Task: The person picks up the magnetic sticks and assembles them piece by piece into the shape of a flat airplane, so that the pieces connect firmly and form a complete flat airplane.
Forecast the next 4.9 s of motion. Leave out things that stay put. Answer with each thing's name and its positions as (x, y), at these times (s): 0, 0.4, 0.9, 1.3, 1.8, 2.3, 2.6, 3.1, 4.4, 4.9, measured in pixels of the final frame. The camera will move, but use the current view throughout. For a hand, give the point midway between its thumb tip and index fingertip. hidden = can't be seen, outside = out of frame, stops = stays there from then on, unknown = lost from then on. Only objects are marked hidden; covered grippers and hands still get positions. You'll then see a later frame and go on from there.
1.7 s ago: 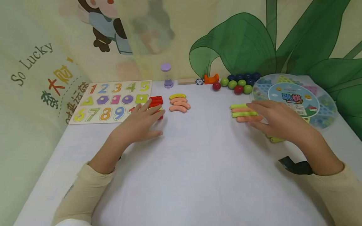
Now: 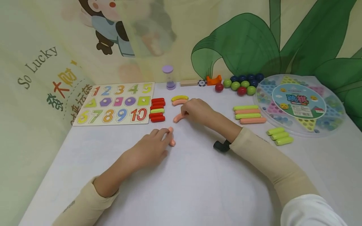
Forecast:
pink curved magnetic stick: (171, 137) (171, 144) (172, 155) (171, 155) (171, 155) (170, 154) (170, 154) (170, 153) (168, 152) (164, 150)
pink curved magnetic stick: (180, 117) (172, 127) (170, 135) (170, 134) (170, 134) (168, 133) (168, 133) (168, 132) (166, 132) (163, 129)
short red magnetic stick: (158, 119) (158, 119) (158, 119) (160, 121) (191, 126) (182, 127) (187, 131) (195, 124) (176, 126) (176, 126)
short red magnetic stick: (156, 116) (156, 116) (156, 116) (156, 116) (156, 116) (156, 116) (156, 116) (156, 116) (160, 119) (193, 137)
left hand: (169, 145) (169, 146) (170, 144) (170, 145) (167, 150) (166, 150) (165, 150) (166, 149) (165, 144) (162, 143)
right hand: (182, 119) (175, 128) (163, 123) (163, 122) (190, 128) (171, 123) (177, 130) (194, 125) (161, 120) (191, 140)

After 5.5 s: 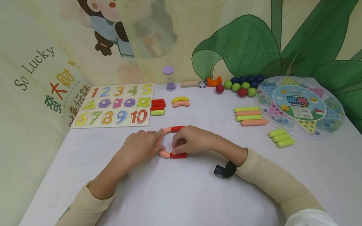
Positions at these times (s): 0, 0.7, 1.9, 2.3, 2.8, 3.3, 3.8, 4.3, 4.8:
short red magnetic stick: (178, 129) (169, 126) (170, 129) stops
short red magnetic stick: (178, 155) (170, 150) (170, 153) stops
red magnetic ball: (219, 90) (219, 90) (186, 122) (181, 125) (179, 120) (179, 120) (179, 120) (179, 121) (181, 127)
red magnetic ball: (242, 93) (242, 93) (242, 93) (242, 93) (223, 111) (203, 130) (182, 150) (185, 153) (185, 153)
right hand: (174, 152) (192, 131) (182, 126) (174, 129) (232, 88) (222, 103) (176, 155) (174, 125) (174, 132)

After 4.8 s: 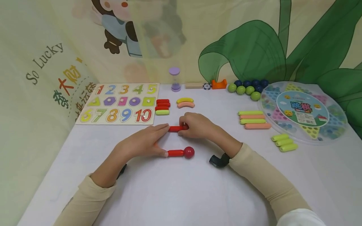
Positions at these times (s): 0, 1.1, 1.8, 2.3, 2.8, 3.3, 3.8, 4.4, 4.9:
short lime magnetic stick: (162, 112) (181, 113) (187, 117) stops
green magnetic ball: (255, 96) (255, 96) (255, 96) (255, 96) (233, 100) (210, 104) (185, 109) stops
right hand: (178, 131) (177, 115) (182, 120) (183, 125) (251, 93) (207, 103) (180, 113) (182, 103) (193, 106)

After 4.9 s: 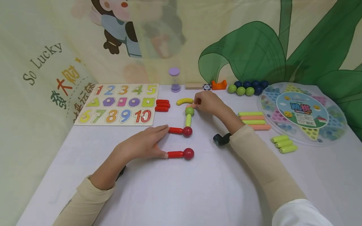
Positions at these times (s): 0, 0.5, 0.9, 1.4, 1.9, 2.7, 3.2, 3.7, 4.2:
short red magnetic stick: (162, 109) (162, 109) (162, 109) (162, 109) (159, 115) (200, 155) (192, 168) stops
green magnetic ball: (250, 91) (250, 91) (250, 91) (250, 91) (250, 91) (250, 91) (250, 91) (239, 93) hidden
right hand: (193, 107) (199, 108) (196, 104) (172, 107) (157, 114) (194, 146) (190, 156) (230, 96) (246, 90)

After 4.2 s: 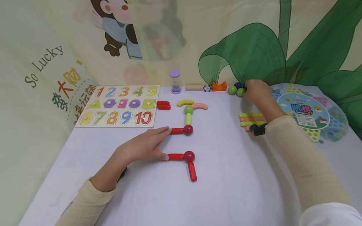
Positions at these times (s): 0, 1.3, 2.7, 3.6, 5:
yellow curved magnetic stick: (185, 102) (185, 102) (180, 97) (217, 174) (207, 188)
right hand: (246, 91) (194, 193) (180, 98) (213, 178) (191, 192)

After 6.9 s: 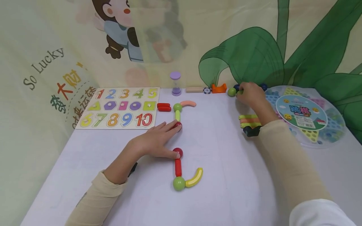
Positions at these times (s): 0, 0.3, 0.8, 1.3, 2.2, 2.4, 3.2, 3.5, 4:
green magnetic ball: (240, 93) hidden hidden hidden (201, 107) stops
green magnetic ball: (231, 92) (231, 92) (231, 92) (231, 92) (231, 91) (231, 92) (207, 155) (204, 166) (207, 167)
right hand: (238, 93) (221, 104) (193, 104) (194, 103) (231, 91) (231, 92) (202, 160) (199, 178) (201, 180)

